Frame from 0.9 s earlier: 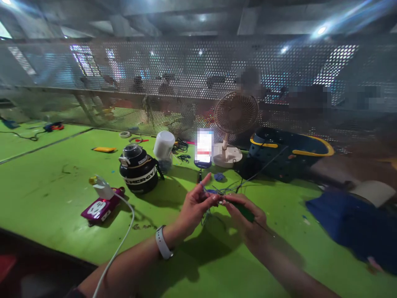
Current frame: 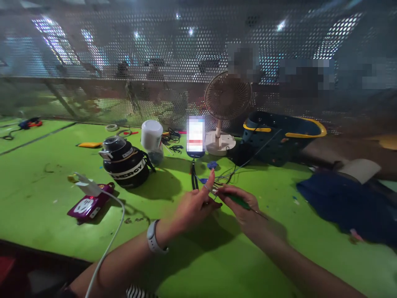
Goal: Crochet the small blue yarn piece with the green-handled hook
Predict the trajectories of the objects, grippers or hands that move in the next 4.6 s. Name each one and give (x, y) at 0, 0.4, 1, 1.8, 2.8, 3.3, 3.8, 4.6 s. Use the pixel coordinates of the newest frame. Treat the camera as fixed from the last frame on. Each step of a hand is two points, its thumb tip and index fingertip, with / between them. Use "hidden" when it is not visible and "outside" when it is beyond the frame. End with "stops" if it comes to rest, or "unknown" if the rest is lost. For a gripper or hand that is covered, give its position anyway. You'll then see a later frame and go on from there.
green-handled crochet hook: (239, 201) (242, 205) (240, 207) (236, 208) (235, 205) (233, 204) (238, 203) (233, 208)
left hand: (219, 204)/(215, 175) (215, 192)/(210, 171) (210, 185)/(214, 179) (212, 188)/(213, 180) (218, 200)/(192, 162) (212, 204)/(200, 166) (217, 200)/(198, 170) (216, 195)/(187, 162)
right hand: (219, 195)/(217, 190) (222, 198)/(220, 194) (225, 200)/(220, 193) (221, 202)/(217, 198) (218, 203)/(211, 191) (217, 198)/(210, 196) (223, 198)/(217, 190) (218, 200)/(212, 194)

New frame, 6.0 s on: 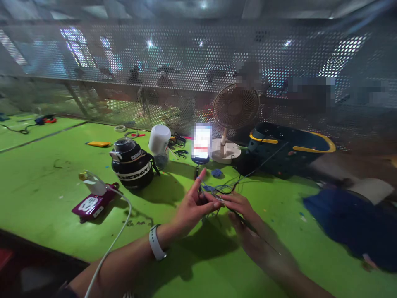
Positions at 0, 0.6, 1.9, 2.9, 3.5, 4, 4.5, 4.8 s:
green-handled crochet hook: (242, 219) (265, 205) hidden (251, 221) (248, 228) (242, 220) (244, 212) (246, 209)
left hand: (221, 203)/(206, 171) (195, 173)/(203, 185) (201, 211)/(210, 172) (221, 210)/(222, 184) (221, 204)/(224, 187) (223, 209)/(223, 188) (219, 201)/(217, 178) (218, 199)/(215, 177)
right hand: (229, 214)/(220, 204) (245, 195)/(243, 188) (225, 222)/(214, 215) (236, 208)/(227, 203) (231, 211)/(221, 205) (223, 211)/(219, 199) (225, 204)/(219, 196) (227, 202)/(223, 196)

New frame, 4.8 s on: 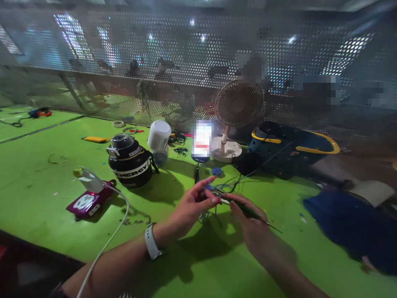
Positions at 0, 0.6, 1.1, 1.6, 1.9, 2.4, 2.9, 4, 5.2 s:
green-handled crochet hook: (249, 211) (257, 213) (259, 212) (261, 212) (262, 212) (259, 211) (255, 215) (257, 212) (256, 210)
small blue yarn piece: (212, 191) (212, 191) (212, 193) (212, 193) (211, 194) (212, 193) (217, 197) (216, 194) (222, 198)
left hand: (220, 200)/(217, 177) (217, 198)/(217, 178) (212, 196)/(216, 179) (211, 196)/(217, 179) (212, 198)/(218, 180) (215, 200)/(221, 182) (226, 211)/(226, 186) (219, 202)/(221, 182) (225, 206)/(222, 195)
right hand: (229, 203)/(225, 197) (236, 205)/(233, 198) (238, 205)/(233, 200) (241, 206)/(236, 201) (241, 206)/(236, 201) (240, 206)/(235, 200) (234, 207)/(228, 201) (238, 204)/(232, 201) (240, 200)/(232, 199)

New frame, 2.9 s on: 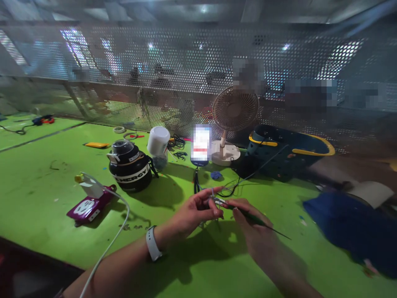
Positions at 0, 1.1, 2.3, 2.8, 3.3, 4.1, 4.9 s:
green-handled crochet hook: (252, 217) (254, 215) (253, 212) (252, 216) (253, 216) (251, 218) (245, 229)
left hand: (223, 214)/(224, 189) (217, 205)/(219, 185) (222, 208)/(220, 198) (221, 206)/(221, 194) (218, 202)/(216, 188) (221, 207)/(207, 178) (219, 214)/(221, 187)
right hand: (231, 209)/(225, 204) (235, 207)/(229, 203) (237, 202)/(229, 202) (235, 205)/(227, 204) (234, 206)/(226, 203) (233, 208)/(224, 205) (232, 220)/(223, 211)

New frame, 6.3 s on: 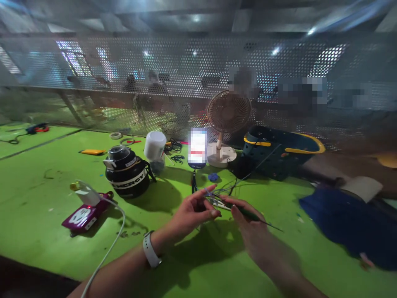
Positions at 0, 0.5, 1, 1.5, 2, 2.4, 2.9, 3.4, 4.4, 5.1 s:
green-handled crochet hook: (247, 214) (249, 216) (250, 214) (258, 219) (257, 227) (240, 241) (242, 245) (244, 250) (254, 234) (256, 240)
small blue yarn piece: (212, 199) (209, 200) (212, 200) (216, 205) (214, 205) (215, 207) (212, 211) (217, 216) (216, 212) (219, 219)
left hand: (220, 215)/(217, 187) (211, 198)/(214, 189) (216, 207)/(214, 188) (224, 215)/(221, 191) (222, 215)/(219, 195) (223, 216)/(213, 186) (224, 225)/(216, 190) (222, 232)/(224, 200) (223, 224)/(216, 191) (219, 229)/(224, 205)
right hand: (227, 208)/(223, 201) (229, 209)/(223, 204) (232, 205)/(226, 203) (236, 208)/(230, 204) (236, 216)/(228, 213) (225, 230)/(217, 217) (228, 236)/(221, 227) (230, 238)/(222, 229) (232, 224)/(225, 216) (237, 232)/(229, 222)

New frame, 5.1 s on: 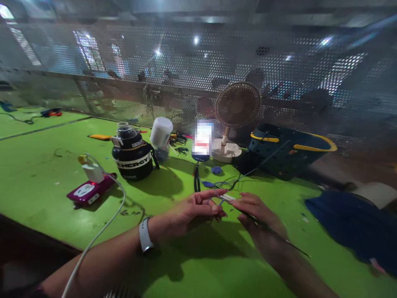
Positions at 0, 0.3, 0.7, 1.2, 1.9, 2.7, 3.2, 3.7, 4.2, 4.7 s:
green-handled crochet hook: (259, 223) (270, 221) (271, 213) (262, 223) (260, 228) (248, 234) (269, 214) (259, 216) (255, 225) (272, 211)
small blue yarn piece: (221, 203) (217, 199) (216, 198) (225, 204) (216, 200) (221, 203) (213, 197) (219, 198) (222, 200) (217, 200)
left hand: (220, 211)/(227, 191) (214, 204)/(224, 188) (212, 202)/(222, 188) (229, 222)/(232, 202) (224, 209)/(220, 183) (222, 212)/(225, 189) (214, 203)/(221, 185) (224, 207)/(221, 185) (219, 208)/(224, 194) (216, 202)/(221, 193)
right hand: (240, 215)/(232, 205) (245, 212)/(237, 205) (249, 207)/(242, 203) (238, 214)/(229, 204) (237, 217)/(229, 208) (231, 223)/(224, 210) (244, 208)/(239, 203) (235, 206)/(230, 200) (236, 218)/(230, 209) (249, 205)/(243, 202)

